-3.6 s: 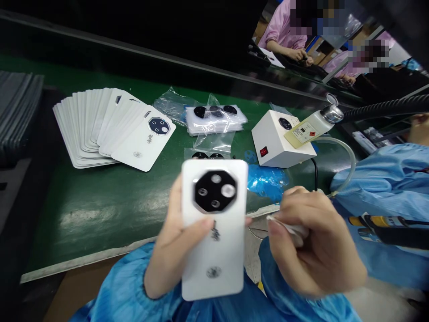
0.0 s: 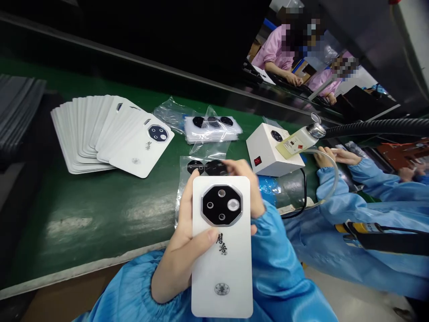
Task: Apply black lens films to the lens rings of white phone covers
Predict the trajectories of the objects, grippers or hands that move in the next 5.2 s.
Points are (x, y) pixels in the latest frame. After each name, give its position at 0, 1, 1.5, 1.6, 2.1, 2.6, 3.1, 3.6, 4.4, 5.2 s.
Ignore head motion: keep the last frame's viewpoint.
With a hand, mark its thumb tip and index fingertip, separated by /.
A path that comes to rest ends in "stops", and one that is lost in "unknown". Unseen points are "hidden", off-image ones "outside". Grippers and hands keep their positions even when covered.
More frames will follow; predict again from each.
white phone back cover: (221, 245) (221, 240) (221, 239) (221, 240) (222, 240) (223, 241) (225, 243) (230, 244) (235, 248) (236, 247)
black lens film: hidden (227, 209) (227, 209) (228, 209) (231, 211) (232, 212) (232, 214) (236, 212) (240, 216) (241, 211)
left hand: (219, 219)/(188, 174) (208, 205)/(200, 173) (212, 206)/(216, 179) (213, 206)/(218, 180) (215, 206)/(220, 181) (217, 207)/(224, 183) (221, 208)/(228, 189) (223, 210)/(231, 188) (228, 215)/(234, 189) (233, 218)/(235, 189)

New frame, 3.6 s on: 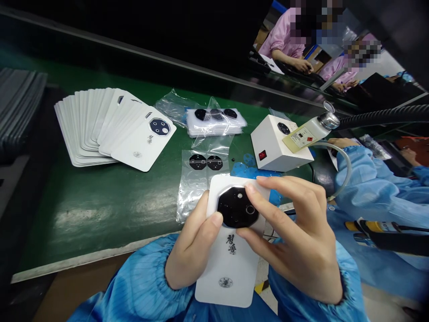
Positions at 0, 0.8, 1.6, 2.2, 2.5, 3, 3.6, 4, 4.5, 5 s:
white phone back cover: (230, 240) (234, 244) (233, 244) (232, 244) (241, 235) (261, 248) (261, 251) (262, 253) (263, 253) (259, 229)
black lens film: (237, 207) (241, 211) (239, 206) (236, 205) (247, 201) (268, 205) (268, 207) (268, 207) (269, 210) (260, 192)
left hand: (223, 204)/(232, 182) (229, 210)/(236, 183) (234, 214)/(238, 183) (233, 211)/(237, 185) (248, 207)/(254, 186) (302, 224)/(285, 194) (295, 223)/(299, 198) (296, 225)/(294, 196) (298, 225)/(290, 200) (279, 205)/(277, 197)
right hand: (244, 218)/(247, 190) (249, 225)/(252, 195) (249, 221)/(253, 189) (248, 222)/(251, 189) (284, 199)/(292, 162) (336, 192)/(314, 188) (331, 193)/(300, 191) (327, 193)/(294, 193) (334, 195)/(307, 205) (283, 214)/(294, 227)

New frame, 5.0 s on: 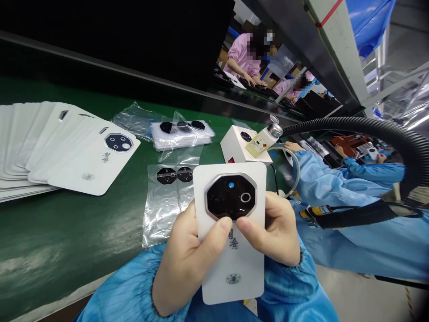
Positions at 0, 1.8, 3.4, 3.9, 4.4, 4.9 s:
white phone back cover: (232, 233) (230, 263) (222, 112) stops
black lens film: (231, 197) (237, 225) (228, 118) stops
white phone back cover: (96, 157) (96, 157) hidden (157, 146) (202, 238) (201, 241)
blue protective film: (118, 142) (118, 142) hidden (159, 144) (192, 192) (203, 196)
right hand: (234, 217)/(243, 228) (250, 239)/(258, 264) (179, 142)/(179, 143) (159, 162)/(168, 144) (206, 204)/(200, 184) (215, 196)/(209, 188)

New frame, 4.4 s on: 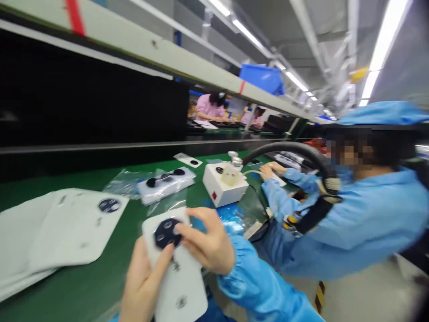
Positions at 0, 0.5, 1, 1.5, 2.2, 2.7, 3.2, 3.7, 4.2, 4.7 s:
white phone back cover: (174, 267) (171, 266) (170, 262) (176, 264) (177, 257) (180, 255) (177, 253) (175, 260) stops
blue protective film: (168, 233) (173, 233) (176, 236) (177, 236) (176, 231) (176, 231) (177, 231) (176, 235) stops
left hand: (171, 250)/(164, 234) (182, 241)/(179, 242) (184, 245)/(182, 245) (187, 251)/(183, 239) (188, 246)/(181, 229) (195, 245)/(188, 222) (186, 244)/(185, 222) (185, 251)/(186, 238) (183, 253)/(185, 235) (182, 252)/(176, 225)
right hand: (183, 240)/(174, 225) (188, 231)/(180, 226) (191, 219)/(189, 223) (190, 219)/(189, 226) (189, 218)/(186, 223) (190, 224)/(182, 229) (193, 217)/(187, 219) (191, 220)/(188, 224) (188, 224)/(187, 229) (188, 229)/(187, 236)

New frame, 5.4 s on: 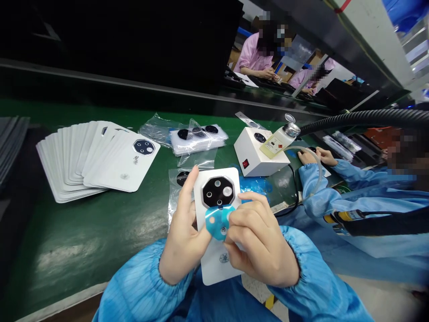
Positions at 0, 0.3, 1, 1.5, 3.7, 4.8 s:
white phone back cover: (219, 225) (221, 223) (305, 269) (322, 257) hidden (161, 242)
blue protective film: (221, 223) (231, 263) (249, 191) hidden hidden hidden
white wiping cloth: hidden hidden (220, 219) (220, 219) (220, 219) (210, 216)
left hand: (222, 211)/(194, 167) (222, 204)/(191, 167) (318, 238)/(313, 226) (338, 231)/(334, 226) unknown
right hand: (229, 237)/(227, 243) (252, 251)/(254, 265) (247, 190)/(248, 188) (247, 191)/(247, 189) (205, 181)/(204, 174) (200, 207)/(199, 209)

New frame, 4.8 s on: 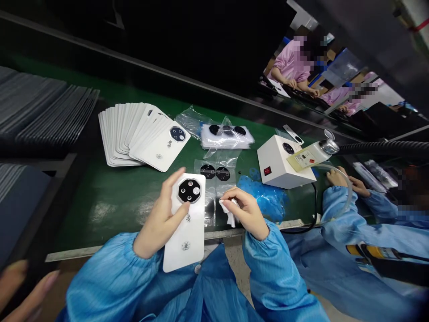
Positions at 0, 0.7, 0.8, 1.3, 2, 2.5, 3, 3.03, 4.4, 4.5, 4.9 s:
white phone back cover: (186, 221) (206, 217) (206, 217) (206, 217) (205, 217) (204, 213) stops
white wiping cloth: (229, 211) (223, 206) (223, 205) (224, 210) (223, 207) (238, 199) (223, 205) (223, 205) (224, 215) (224, 215) (229, 213)
left hand: (190, 199)/(185, 171) (210, 197)/(213, 201) (209, 198)/(213, 201) (211, 199)/(213, 201) (211, 198)/(213, 203) (207, 198)/(208, 187) (216, 198)/(217, 203) (216, 199)/(217, 204) (220, 203)/(227, 206) (220, 203)/(226, 207) (222, 204)/(225, 211)
right hand: (223, 200)/(221, 202) (213, 207)/(216, 197) (213, 206)/(216, 198) (222, 196)/(221, 201) (219, 197)/(219, 201) (238, 190)/(242, 195) (221, 209)/(223, 205) (223, 208)/(224, 204) (230, 204)/(228, 207) (230, 205)/(229, 210) (228, 206)/(228, 211)

